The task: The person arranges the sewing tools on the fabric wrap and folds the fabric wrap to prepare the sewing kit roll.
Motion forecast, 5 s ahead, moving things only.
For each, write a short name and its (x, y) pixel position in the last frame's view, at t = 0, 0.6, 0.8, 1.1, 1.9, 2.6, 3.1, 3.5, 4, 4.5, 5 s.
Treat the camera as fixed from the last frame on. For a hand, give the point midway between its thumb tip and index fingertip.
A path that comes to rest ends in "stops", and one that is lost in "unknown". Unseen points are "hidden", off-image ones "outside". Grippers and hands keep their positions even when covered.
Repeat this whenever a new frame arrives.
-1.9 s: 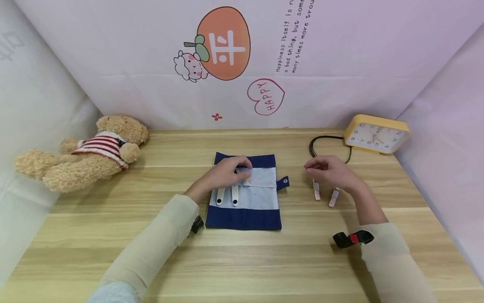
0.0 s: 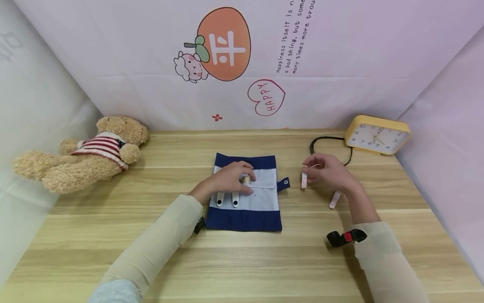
small pink-white needle case: (304, 178) (282, 165) (268, 169) (260, 172) (257, 176) (256, 186) (256, 186) (258, 190) stops
left hand: (258, 187) (258, 188) (259, 188) (258, 188) (256, 188) (256, 188) (259, 178) (262, 172) (269, 170) (273, 171) (274, 175)
right hand: (308, 168) (287, 156) (275, 160) (267, 164) (263, 167) (260, 177) (261, 172) (272, 164) (297, 163) (322, 163) (339, 173)

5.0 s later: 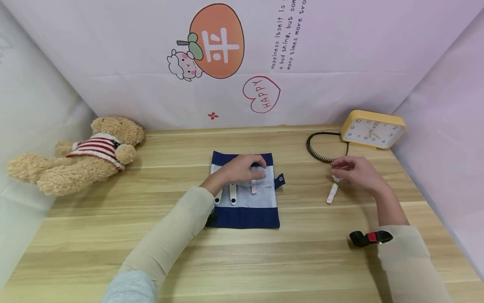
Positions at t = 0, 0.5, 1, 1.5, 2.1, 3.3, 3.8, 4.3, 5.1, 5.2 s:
small white needle threader: (336, 178) (334, 177) (333, 176) (320, 162) (291, 157) (261, 176) (260, 181) (260, 185) stops
left hand: (270, 172) (268, 177) (265, 183) stops
right hand: (336, 169) (335, 175) (336, 172) (325, 158) (297, 153) (268, 169) (265, 173) (264, 176) (266, 177) (269, 175)

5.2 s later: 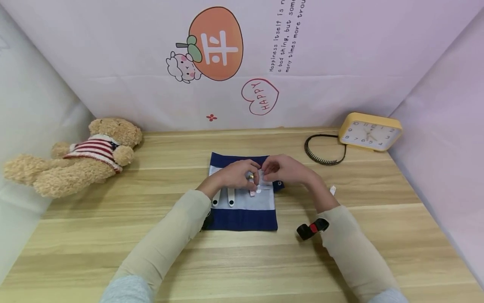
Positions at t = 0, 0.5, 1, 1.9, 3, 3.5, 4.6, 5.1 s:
small pink-white needle case: (333, 191) (333, 191) (331, 197) (326, 194) (307, 170) (286, 164) (266, 178) (266, 185)
right hand: (268, 176) (306, 172) (332, 183) (339, 193) (315, 168) (294, 156) (270, 172) (270, 177)

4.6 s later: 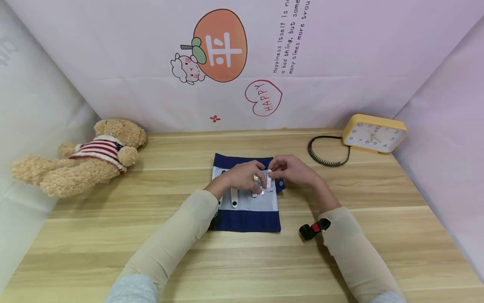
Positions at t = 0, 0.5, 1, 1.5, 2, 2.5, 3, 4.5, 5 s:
small pink-white needle case: (254, 195) (254, 195) (254, 195) (254, 195) (254, 195) (254, 195) (255, 177) (245, 174) (246, 174)
small white needle threader: (262, 192) (262, 192) (262, 192) (262, 192) (262, 192) (262, 192) (261, 178) (249, 169) (249, 169)
small pink-white needle case: (269, 179) (269, 186) (270, 191) (270, 189) (270, 189) (270, 189) (268, 174) (248, 161) (248, 162)
left hand: (268, 191) (268, 191) (268, 191) (262, 171) (233, 159) (224, 163) (218, 170) (213, 197) (222, 204)
right hand: (273, 173) (273, 178) (273, 177) (280, 168) (274, 200) (271, 223) (283, 207) (286, 165) (280, 196)

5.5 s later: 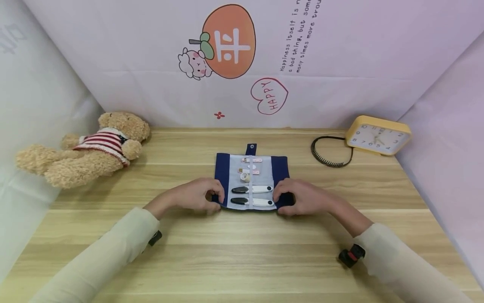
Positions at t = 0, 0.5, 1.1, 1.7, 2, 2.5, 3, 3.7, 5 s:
left hand: (225, 206) (225, 194) (227, 179) (250, 193) (253, 193) (253, 186) (253, 185) (252, 183) (252, 180)
right hand: (280, 207) (284, 193) (281, 180) (279, 182) (276, 180) (265, 188) (265, 182) (266, 179) (263, 167)

